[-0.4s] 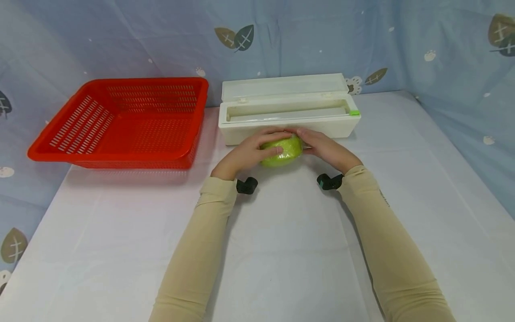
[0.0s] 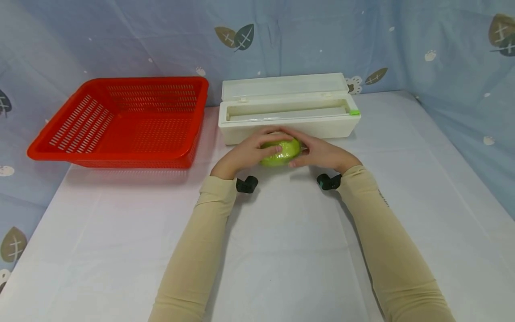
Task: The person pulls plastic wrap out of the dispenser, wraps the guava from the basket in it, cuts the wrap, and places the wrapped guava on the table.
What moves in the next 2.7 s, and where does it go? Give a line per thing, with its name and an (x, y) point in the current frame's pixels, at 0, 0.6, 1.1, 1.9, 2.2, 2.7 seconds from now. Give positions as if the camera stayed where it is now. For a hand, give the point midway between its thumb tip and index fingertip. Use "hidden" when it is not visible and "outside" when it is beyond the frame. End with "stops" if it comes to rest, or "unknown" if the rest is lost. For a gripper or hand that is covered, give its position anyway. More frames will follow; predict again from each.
plastic-wrapped green guava: (280, 150) (279, 150) (278, 152) (278, 162) stops
left hand: (285, 145) (283, 146) (274, 138) (267, 141) (270, 138) (276, 148)
right hand: (283, 144) (282, 143) (283, 144) (280, 148) (280, 155) (279, 156)

